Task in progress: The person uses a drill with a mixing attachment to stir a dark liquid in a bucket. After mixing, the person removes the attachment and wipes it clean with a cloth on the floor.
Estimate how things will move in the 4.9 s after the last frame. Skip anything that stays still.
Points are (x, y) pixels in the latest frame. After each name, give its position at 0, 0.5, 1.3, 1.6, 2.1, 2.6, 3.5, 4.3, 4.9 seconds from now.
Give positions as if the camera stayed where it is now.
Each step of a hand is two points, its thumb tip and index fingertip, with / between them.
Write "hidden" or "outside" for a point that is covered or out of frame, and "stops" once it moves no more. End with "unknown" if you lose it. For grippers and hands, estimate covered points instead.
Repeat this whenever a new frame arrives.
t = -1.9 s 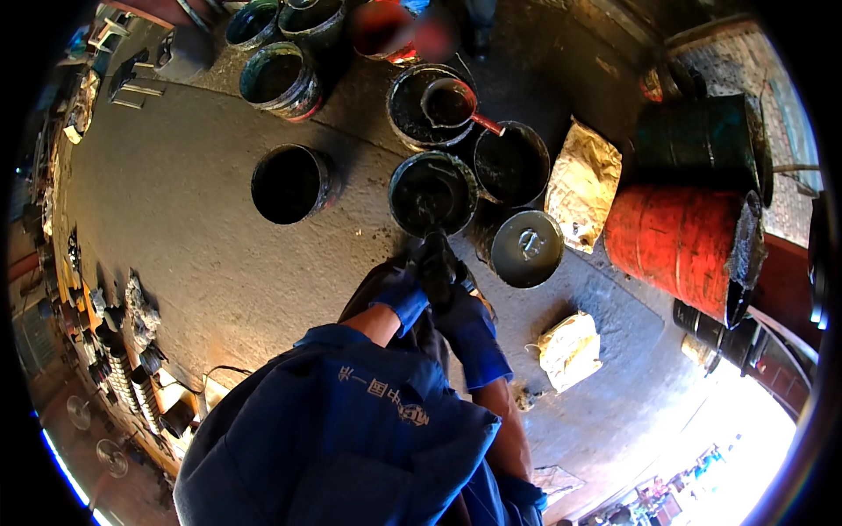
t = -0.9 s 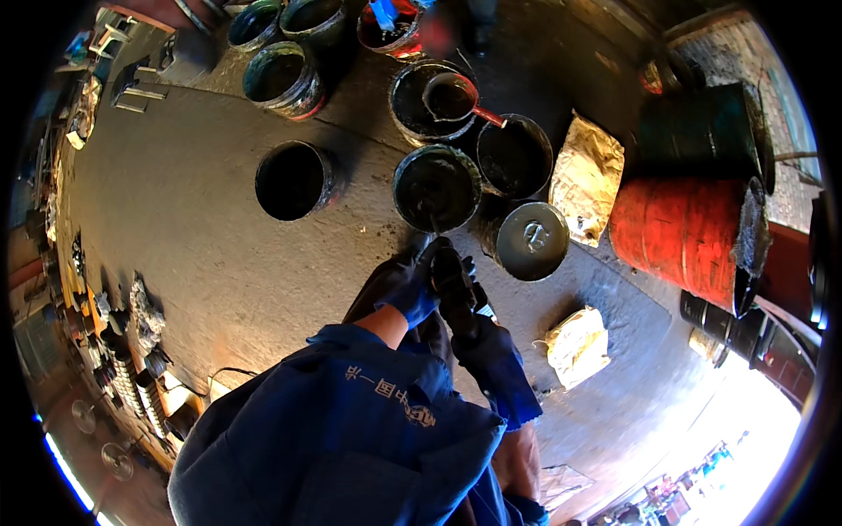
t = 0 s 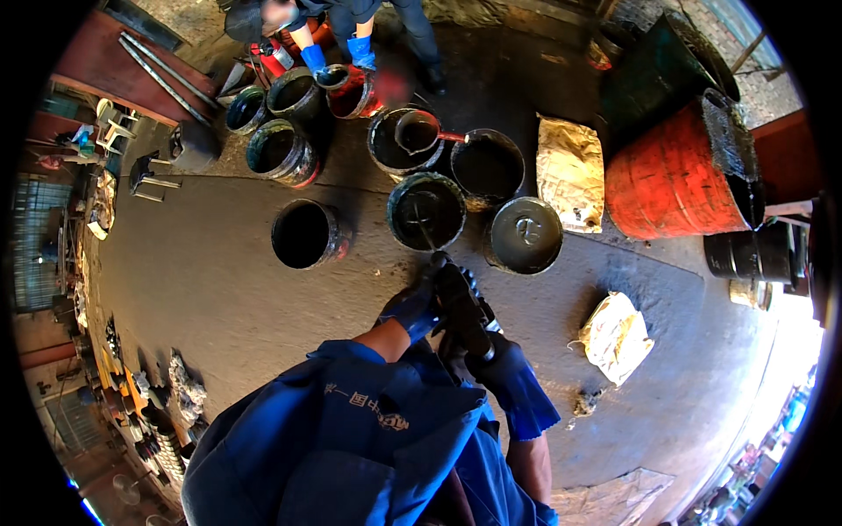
power drill with mixing attachment: (459, 300) (445, 304) (439, 284) (447, 287) (452, 285) (424, 263) (404, 264) (449, 273) (459, 294)
left hand: (440, 258)/(457, 278) (430, 250)/(446, 272) (427, 228)/(448, 249) (444, 233)/(461, 254) (451, 235)/(464, 254) (416, 219)/(441, 237) (395, 223)/(418, 231) (436, 227)/(458, 243) (449, 241)/(464, 260)
right hand: (465, 358)/(470, 342) (448, 363)/(460, 350) (426, 340)/(440, 324) (433, 340)/(446, 331) (439, 337)/(451, 322) (415, 325)/(427, 304) (403, 318)/(415, 299) (443, 332)/(455, 316) (460, 362)/(468, 349)

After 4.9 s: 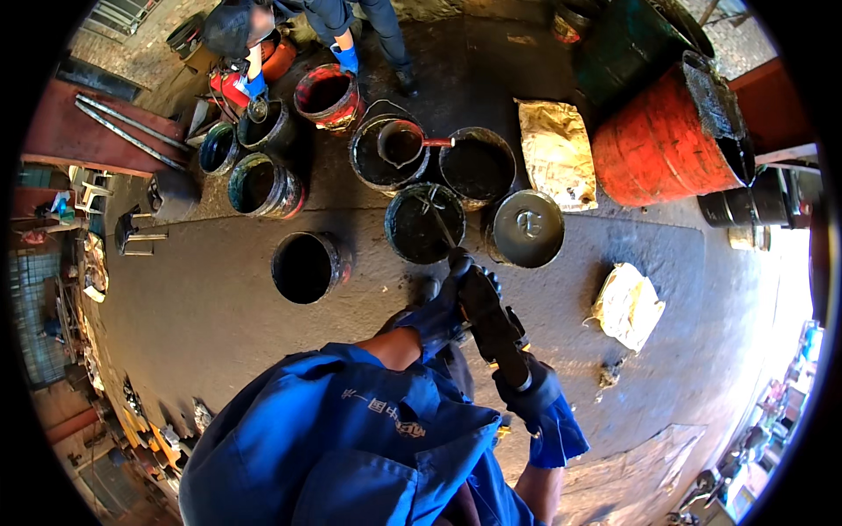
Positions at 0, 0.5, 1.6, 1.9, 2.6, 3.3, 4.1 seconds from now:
power drill with mixing attachment: (485, 313) (479, 317) (496, 317) (477, 303) (466, 297) (483, 313) (448, 316)
left hand: (466, 259)/(483, 275) (449, 267)/(473, 280) (473, 261)/(499, 276) (453, 253)/(479, 258) (451, 248)/(468, 256) (463, 265)/(490, 279) (425, 270)/(447, 275)
right hand: (499, 381)/(504, 366) (496, 390)/(500, 373) (505, 381)/(511, 361) (497, 377)/(493, 343) (484, 369)/(481, 341) (489, 376)/(499, 354) (466, 374)/(467, 351)

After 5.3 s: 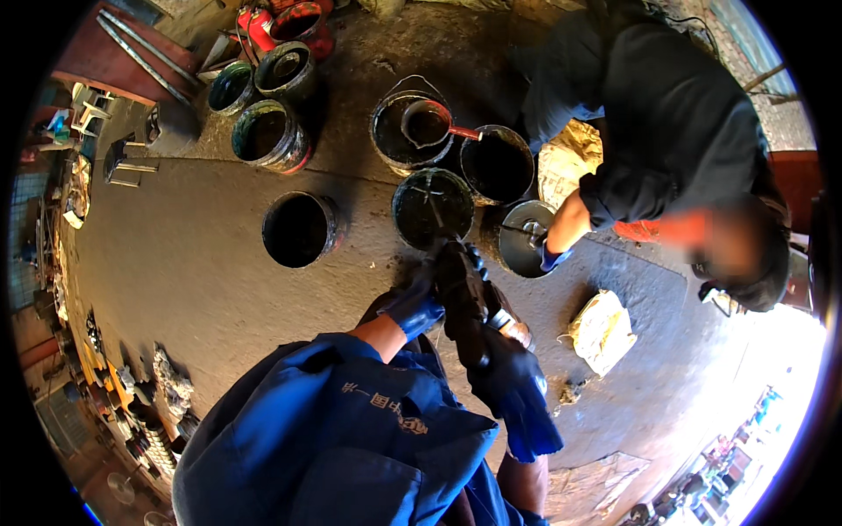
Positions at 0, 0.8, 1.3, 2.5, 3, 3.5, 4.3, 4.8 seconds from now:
power drill with mixing attachment: (460, 292) (467, 291) (484, 297) (445, 261) (449, 287) (441, 287) (435, 282) (444, 280)
left hand: (445, 238)/(467, 246) (458, 238)/(478, 250) (473, 244)/(487, 274) (431, 224)/(440, 241) (439, 260)/(431, 268) (412, 263)/(440, 265) (410, 259)/(435, 252) (430, 252)/(427, 268)
right hand: (462, 361)/(477, 335) (472, 353)/(482, 333) (482, 344)/(489, 332) (454, 308)/(458, 296) (458, 325)/(461, 315) (442, 339)/(444, 331) (436, 323)/(437, 306) (455, 312)/(459, 304)

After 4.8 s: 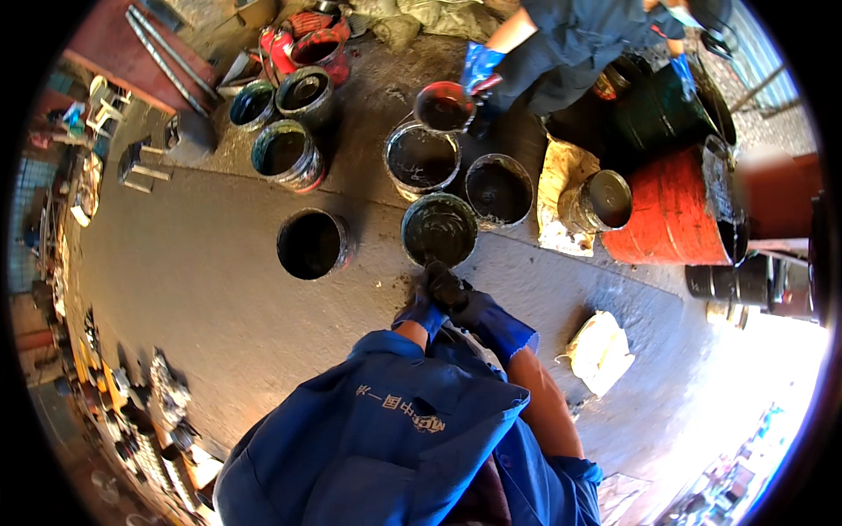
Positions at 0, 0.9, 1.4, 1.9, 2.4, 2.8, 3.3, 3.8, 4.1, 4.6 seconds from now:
power drill with mixing attachment: (445, 288) (440, 283) (435, 286) (438, 289) (430, 289) stops
left hand: (431, 263)/(429, 278) (418, 267)/(419, 269) (415, 275)/(415, 268) (416, 270)/(420, 262) (416, 268)/(429, 262) (415, 271)/(428, 267) (399, 268)/(418, 268) (412, 268)/(421, 271) stops

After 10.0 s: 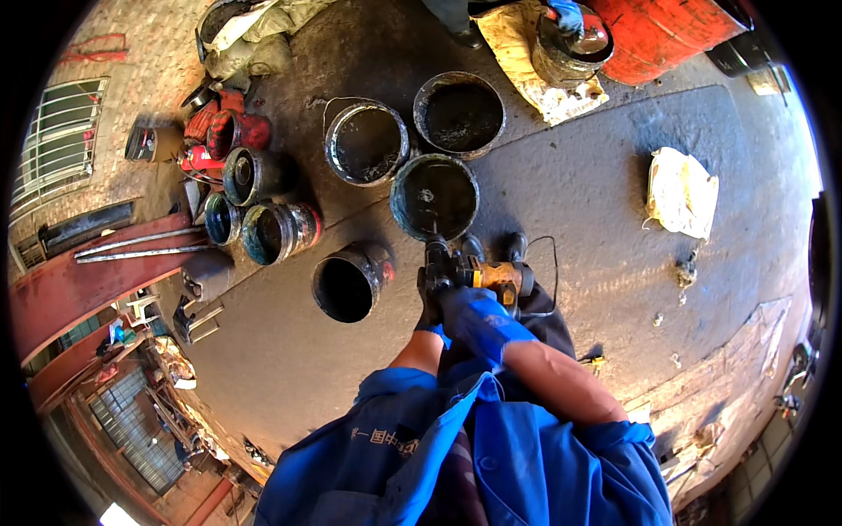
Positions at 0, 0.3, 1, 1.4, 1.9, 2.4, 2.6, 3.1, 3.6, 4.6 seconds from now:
power drill with mixing attachment: (453, 267) (452, 265) (451, 259) (451, 255) (451, 248) (461, 248) (463, 248) (465, 253) (461, 258) (462, 263)
left hand: (431, 265)/(449, 256) (428, 262)/(446, 253) (424, 257)/(442, 246) (425, 250)/(443, 240) (428, 240)/(441, 229) (443, 241)/(456, 232) (445, 242)/(458, 233) (447, 245)/(460, 237) (440, 249)/(454, 237) (436, 259)/(451, 244)
right hand: (454, 328)/(451, 319) (455, 327)/(452, 317) (449, 318)/(449, 306) (449, 313)/(451, 303) (448, 304)/(448, 291) (456, 305)/(459, 296) (458, 305)/(460, 297) (459, 305)/(461, 297) (456, 313)/(460, 308) (466, 322)/(466, 314)

